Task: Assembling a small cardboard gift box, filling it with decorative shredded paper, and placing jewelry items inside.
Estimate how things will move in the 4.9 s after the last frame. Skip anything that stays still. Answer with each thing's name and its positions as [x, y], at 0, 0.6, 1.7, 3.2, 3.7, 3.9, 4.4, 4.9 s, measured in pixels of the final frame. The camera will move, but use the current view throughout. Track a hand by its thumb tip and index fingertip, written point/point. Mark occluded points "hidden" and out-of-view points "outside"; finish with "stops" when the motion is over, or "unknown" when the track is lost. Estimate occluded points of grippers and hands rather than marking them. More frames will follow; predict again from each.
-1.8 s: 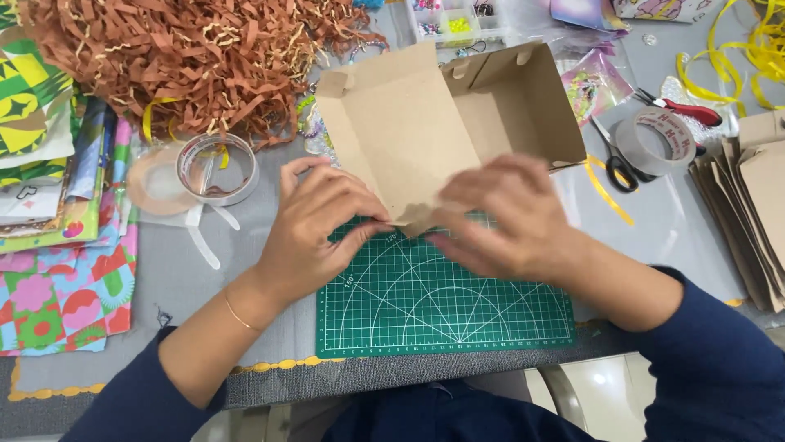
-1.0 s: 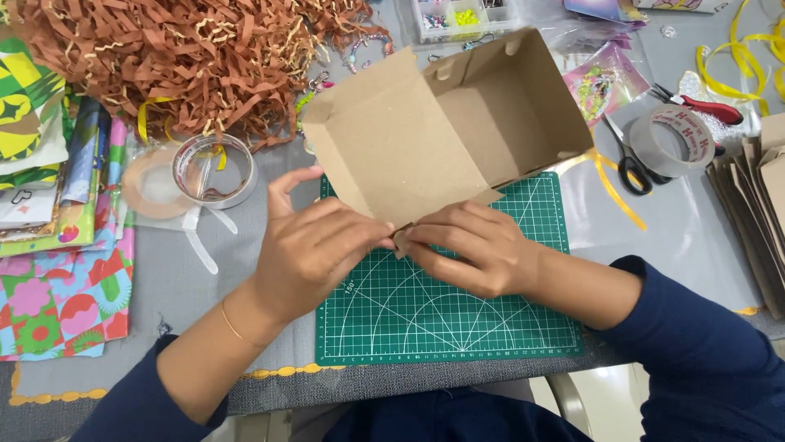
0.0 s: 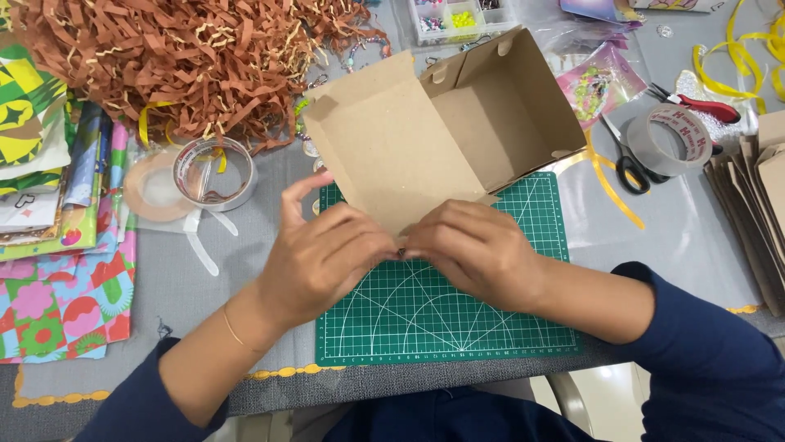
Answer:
small brown cardboard box: [448, 135] [464, 158] [475, 110] [465, 104] [454, 118] [425, 132] [418, 162] [408, 171]
left hand: [400, 243]/[393, 247] [397, 248]/[394, 245] [527, 192]/[525, 201] [522, 198]/[541, 157] [360, 265]/[377, 224] [408, 254]/[415, 247] [337, 134]/[314, 95] [240, 60]/[243, 58]
right hand: [413, 243]/[410, 247] [568, 233]/[548, 261] [557, 190]/[561, 184] [555, 175]/[554, 173] [624, 58]/[617, 53] [544, 93]/[576, 20] [501, 123]/[509, 84] [416, 72]/[413, 40]

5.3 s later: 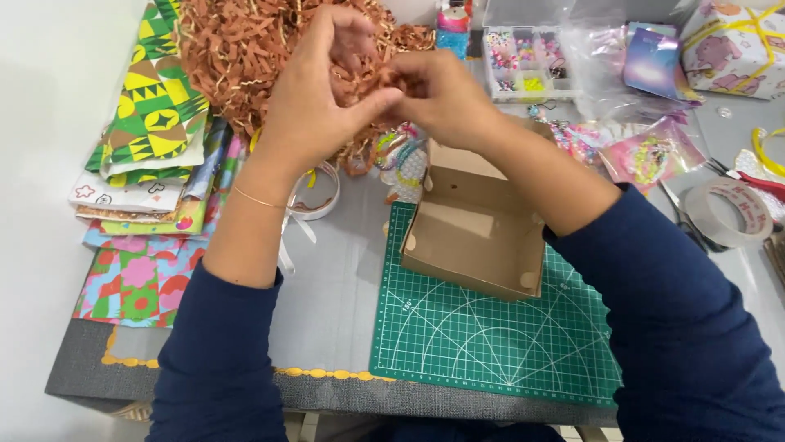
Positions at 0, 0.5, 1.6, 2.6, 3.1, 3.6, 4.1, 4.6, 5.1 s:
handful of brown shredded paper: [365, 76] [441, 91] [455, 179] [447, 236] [466, 236] [470, 231] [467, 226] [479, 222] [473, 233]
left hand: [402, 100]/[370, 38] [347, 126]/[346, 103] [425, 154]/[414, 136] [422, 207]/[427, 130] [444, 213]/[443, 195] [433, 250]/[415, 261] [431, 268]/[444, 271] [458, 197]/[477, 205] [452, 235]/[424, 250]
right hand: [376, 107]/[378, 102] [513, 80]/[511, 73] [460, 166]/[459, 121] [476, 228]/[432, 206] [493, 232]/[477, 245] [527, 211]/[539, 221] [506, 241]/[523, 220] [521, 196]/[509, 209] [512, 236]/[523, 246]

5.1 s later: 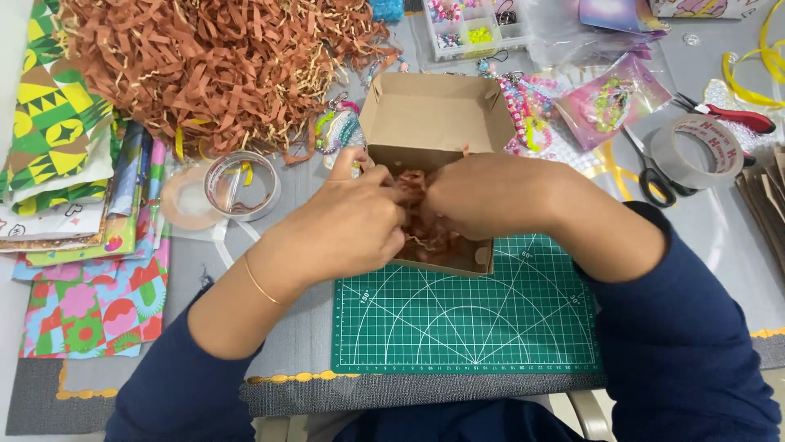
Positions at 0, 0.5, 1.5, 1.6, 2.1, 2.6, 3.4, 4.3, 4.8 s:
handful of brown shredded paper: [422, 219] [424, 224] [424, 224] [424, 224] [424, 224] [424, 224] [424, 224] [424, 224] [407, 229]
handful of brown shredded paper: hidden [359, 30] outside outside [455, 65] [648, 21] [667, 144] [423, 205] [401, 209]
left hand: [399, 224]/[372, 244] [366, 55]/[382, 28] outside outside [417, 109]/[425, 36] [225, 53]/[247, 36] [139, 54]/outside unknown
right hand: [464, 217]/[475, 227] [545, 94]/[534, 80] [507, 81]/[492, 36] [434, 111]/outside [470, 60]/[440, 39] outside [665, 96]/[658, 120] [449, 182]/[435, 180] [443, 215]/[398, 204]

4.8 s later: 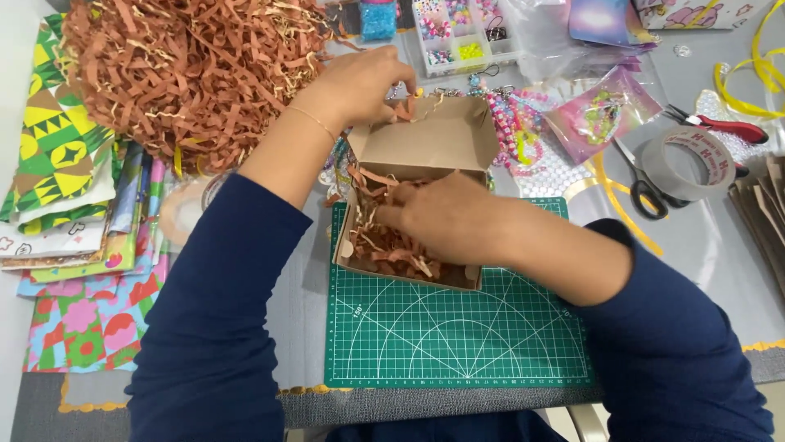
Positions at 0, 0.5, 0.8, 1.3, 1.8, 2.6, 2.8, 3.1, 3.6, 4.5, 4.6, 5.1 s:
handful of brown shredded paper: [395, 239] [411, 233] [411, 233] [412, 240] [404, 235] [404, 252] [400, 253] [404, 252] [394, 275] [409, 261] [410, 260] [413, 252]
handful of brown shredded paper: [386, 221] [412, 224] [412, 224] [411, 231] [400, 225] [400, 243] [398, 244] [400, 243] [392, 262] [408, 250] [411, 249] [412, 242]
left hand: [393, 116]/[409, 95] [390, 63]/[402, 64] [408, 191]/[405, 187] [388, 276]/[397, 241] [396, 297]/[367, 260] [321, 188]/[329, 185] [331, 215]/[336, 174] [319, 194]/[329, 188] [361, 237]/[371, 219] [382, 289]/[391, 249] [383, 297]/[393, 257] [393, 304]/[368, 270]
right hand: [431, 225]/[387, 215] [454, 110]/[433, 93] [456, 102]/[433, 105] [434, 147]/[435, 147] [463, 216]/[460, 227] [416, 201]/[412, 193] [411, 198]/[410, 191] [410, 198]/[407, 191] [373, 248]/[357, 238] [429, 242]/[412, 253] [436, 227]/[440, 248] [483, 243]/[468, 276]

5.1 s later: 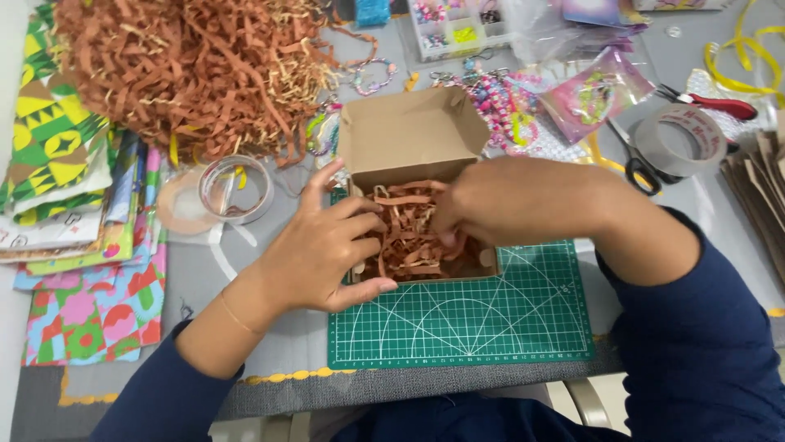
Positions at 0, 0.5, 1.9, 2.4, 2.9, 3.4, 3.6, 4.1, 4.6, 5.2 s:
small brown cardboard box: [420, 188] [420, 188] [420, 188] [420, 188] [420, 188] [420, 188] [420, 188] [417, 181] [418, 174] [426, 213]
handful of brown shredded paper: [415, 231] [417, 256] stops
beaded charm in pink plastic packet: [594, 96] [594, 96] [518, 155] [414, 203] [418, 224] [413, 224] [416, 229] stops
left hand: [396, 284]/[369, 253] [405, 300]/[383, 254] [513, 95]/[502, 105] [366, 206]/[349, 170] [357, 228]/[365, 214] [369, 241]/[356, 244] [373, 226]/[360, 210] [342, 177]/[328, 127] [350, 181]/[324, 133] [328, 206]/[342, 185]
right hand: [482, 222]/[469, 255] [666, 15]/[681, 39] [522, 87]/[510, 73] [475, 193]/[450, 185] [474, 197]/[448, 190] [445, 250]/[473, 239] [464, 229]/[460, 221] [505, 151]/[477, 122] [509, 158]/[486, 160] [500, 175]/[510, 134]

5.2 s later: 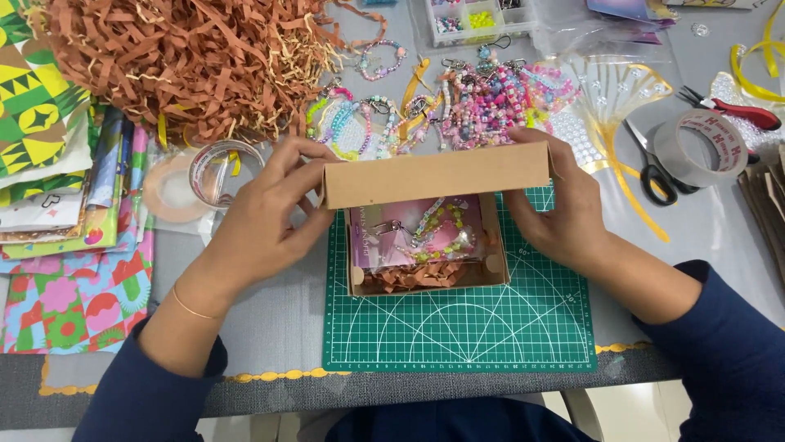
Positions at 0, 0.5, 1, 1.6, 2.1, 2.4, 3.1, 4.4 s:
small brown cardboard box: [432, 215] [433, 219] [429, 227] [425, 235] [426, 227] [424, 218] [424, 213] [431, 205]
left hand: [328, 203]/[344, 181] [342, 204]/[354, 174] [343, 261]/[366, 214] [365, 310]/[377, 266] [361, 286]/[375, 265] [359, 274]/[368, 264] [358, 271]/[358, 249] [357, 264]/[360, 242]
right hand: [513, 178]/[528, 136] [502, 184]/[502, 152] [500, 219]/[495, 198] [512, 266]/[489, 238] [502, 280]/[491, 243] [494, 265]/[492, 243] [494, 267]/[495, 235] [503, 261]/[484, 230]

